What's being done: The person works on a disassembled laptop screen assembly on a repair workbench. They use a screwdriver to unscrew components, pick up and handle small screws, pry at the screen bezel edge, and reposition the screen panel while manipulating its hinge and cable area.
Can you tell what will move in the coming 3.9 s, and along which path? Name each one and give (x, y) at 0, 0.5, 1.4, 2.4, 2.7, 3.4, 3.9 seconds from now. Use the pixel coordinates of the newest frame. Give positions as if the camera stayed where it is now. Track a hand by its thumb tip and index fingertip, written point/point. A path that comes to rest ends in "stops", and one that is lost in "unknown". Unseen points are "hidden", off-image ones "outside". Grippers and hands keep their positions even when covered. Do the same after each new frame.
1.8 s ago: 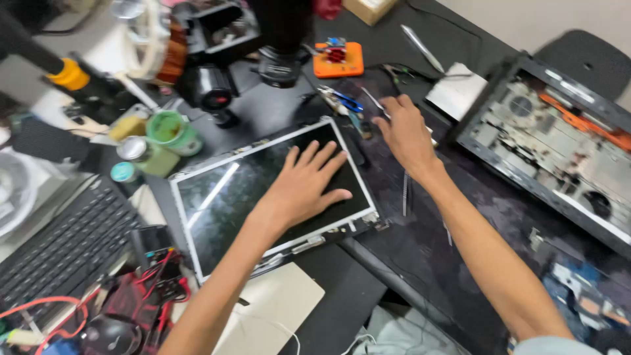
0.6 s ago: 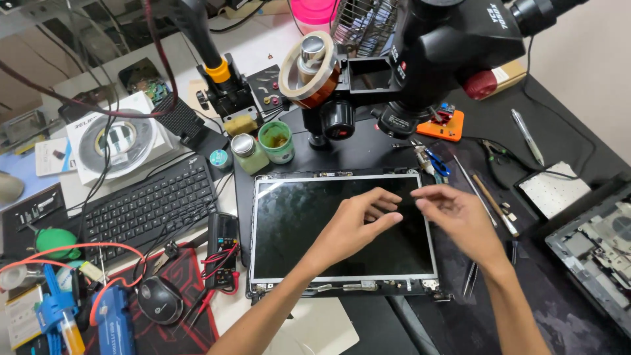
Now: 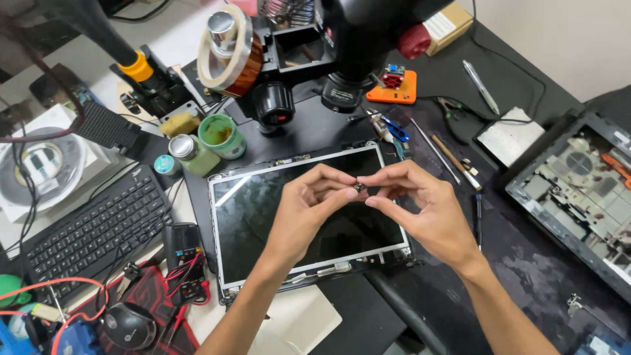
small dark magnet holding screws: (359, 186) (371, 190) (374, 215) (380, 225) (383, 227) (356, 195) hidden
left hand: (350, 192)/(352, 183) (355, 198)/(362, 189) (372, 229)/(369, 209) (375, 228)/(367, 210) (380, 237)/(373, 214) (357, 206)/(352, 187) (341, 212)/(332, 197)
right hand: (373, 201)/(373, 181) (387, 206)/(384, 183) (386, 223)/(386, 205) (395, 226)/(390, 217) (395, 228)/(388, 222) (381, 190)/(382, 181) (369, 194)/(370, 189)

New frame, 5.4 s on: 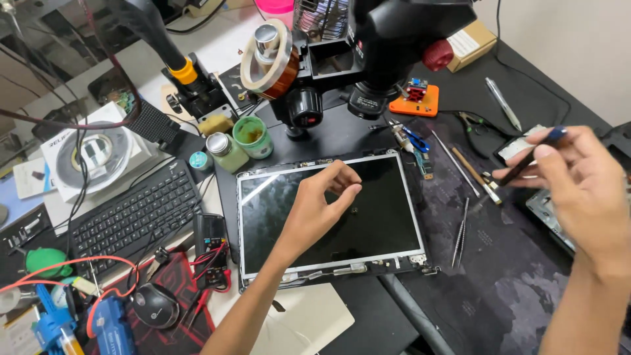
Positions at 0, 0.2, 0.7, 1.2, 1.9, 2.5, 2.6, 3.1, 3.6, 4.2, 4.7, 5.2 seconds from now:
black precision screwdriver with blue cap: (511, 175) (463, 164) (444, 162) (452, 163) (441, 110) (432, 105) (430, 105) (429, 108) (428, 108) (415, 101) (395, 114) (391, 116)
tiny screw: hidden hidden (365, 185) (375, 194) (394, 146) (394, 144) (393, 144) (391, 145) (395, 145) hidden hidden hidden
left hand: (358, 187)/(353, 182) (360, 187)/(356, 187) (358, 186)/(360, 193) (371, 199)/(366, 200) (402, 197)/(403, 162) (401, 201)/(404, 164) (402, 201)/(404, 164) (399, 205)/(396, 157) stops
right hand: (531, 156)/(522, 148) (500, 152)/(508, 134) (483, 154)/(494, 143) (490, 152)/(510, 140) (444, 98)/(475, 79) (436, 97)/(463, 79) (436, 97)/(462, 80) (438, 99)/(468, 82) (431, 100)/(456, 83) (407, 103)/(434, 82) (407, 101)/(420, 90) (399, 99)/(415, 86)

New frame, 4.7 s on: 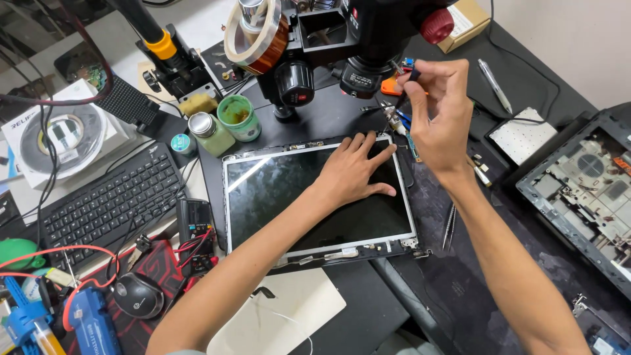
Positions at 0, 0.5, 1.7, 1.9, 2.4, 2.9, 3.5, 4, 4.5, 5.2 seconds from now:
black precision screwdriver with blue cap: (403, 95) (401, 97) (402, 99) (400, 100) (403, 102) (399, 97) (415, 101) (453, 135) (464, 162) (433, 194)
left hand: (394, 194)/(394, 144) (394, 195)/(393, 145) (393, 193)/(393, 143) (394, 193)/(393, 144) (394, 193)/(393, 144) (392, 188)/(393, 141) (390, 183)/(388, 138) (334, 195)/(346, 184) (355, 197)/(356, 188) (376, 202)/(381, 189)
right hand: (409, 85)/(423, 73) (400, 82)/(418, 68) (405, 89)/(421, 82) (402, 89)/(423, 79) (406, 92)/(424, 84) (402, 83)/(417, 72) (415, 99)/(441, 82) (462, 125)/(511, 101) (467, 136)/(498, 95) (400, 202)/(396, 196)

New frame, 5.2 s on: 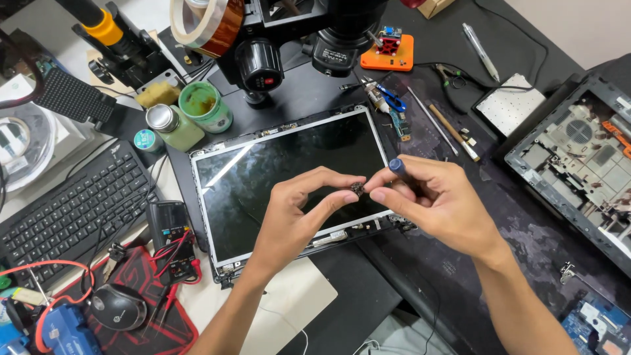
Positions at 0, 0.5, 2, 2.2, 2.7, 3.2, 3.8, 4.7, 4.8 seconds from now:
black precision screwdriver with blue cap: (412, 184) (407, 190) (394, 195) (390, 193) (388, 183) (388, 185) (424, 155) (421, 145) (421, 145)
small dark magnet holding screws: (357, 187) (358, 199) (350, 198) (346, 198) hidden hidden hidden hidden hidden
tiny screw: hidden hidden hidden hidden hidden (344, 184) (339, 179) (330, 171) (330, 172)
left hand: (351, 197)/(356, 183) (357, 210)/(351, 193) (352, 209)/(340, 197) (350, 209)/(341, 197) (303, 202)/(307, 185) (344, 194)/(338, 189) (328, 181)/(326, 176) (320, 177)/(325, 169) (314, 181)/(324, 170)
right hand: (378, 196)/(374, 189) (370, 203)/(367, 196) (363, 200)/(361, 191) (360, 197)/(361, 191) (359, 189)/(361, 178) (354, 187)/(353, 181) (406, 160)/(403, 134) (450, 140)/(461, 125) (451, 141)/(462, 125)

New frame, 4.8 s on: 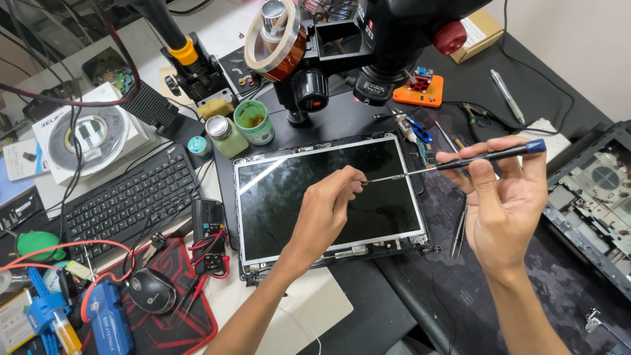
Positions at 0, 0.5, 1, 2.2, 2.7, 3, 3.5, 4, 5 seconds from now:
black precision screwdriver with blue cap: (453, 164) (457, 170) (484, 188) (474, 206) (457, 220) (455, 222) (446, 225) (436, 223) (446, 221)
tiny screw: (367, 181) (372, 190) (423, 203) hidden hidden hidden hidden hidden hidden
left hand: (349, 190)/(360, 180) (362, 193)/(361, 188) (402, 226)/(384, 179) (399, 241)/(416, 224) (398, 245)/(412, 233) (398, 248)/(413, 236) (392, 250)/(408, 236) (392, 250)/(413, 229) (395, 247)/(408, 232)
right hand: (481, 161)/(491, 149) (476, 161)/(499, 155) (497, 189)/(558, 160) (454, 193)/(449, 169) (428, 217)/(421, 218) (421, 222)/(421, 223) (417, 227)/(419, 225) (413, 227)/(419, 221) (414, 220)/(415, 222)

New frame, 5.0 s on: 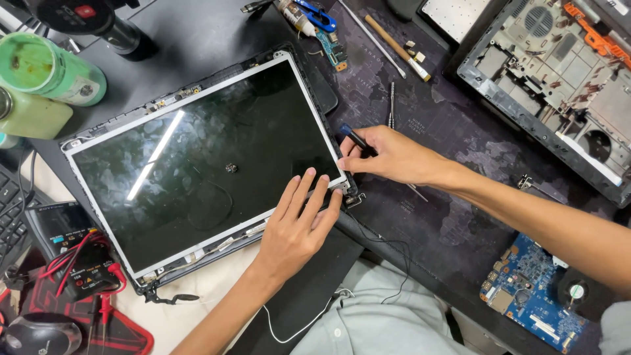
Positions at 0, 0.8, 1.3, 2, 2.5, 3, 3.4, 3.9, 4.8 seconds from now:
black precision screwdriver with blue cap: (379, 158) (385, 153) (438, 160) (393, 188) (375, 191) (375, 197) (384, 200) (376, 192) (367, 181)
right hand: (341, 166)/(344, 166) (340, 161)/(343, 151) (443, 158)/(489, 127) (393, 186)/(442, 181) (401, 192)/(416, 177) (402, 199)/(430, 182) (398, 206)/(438, 188) (384, 203)/(435, 178) (381, 182)/(426, 164)

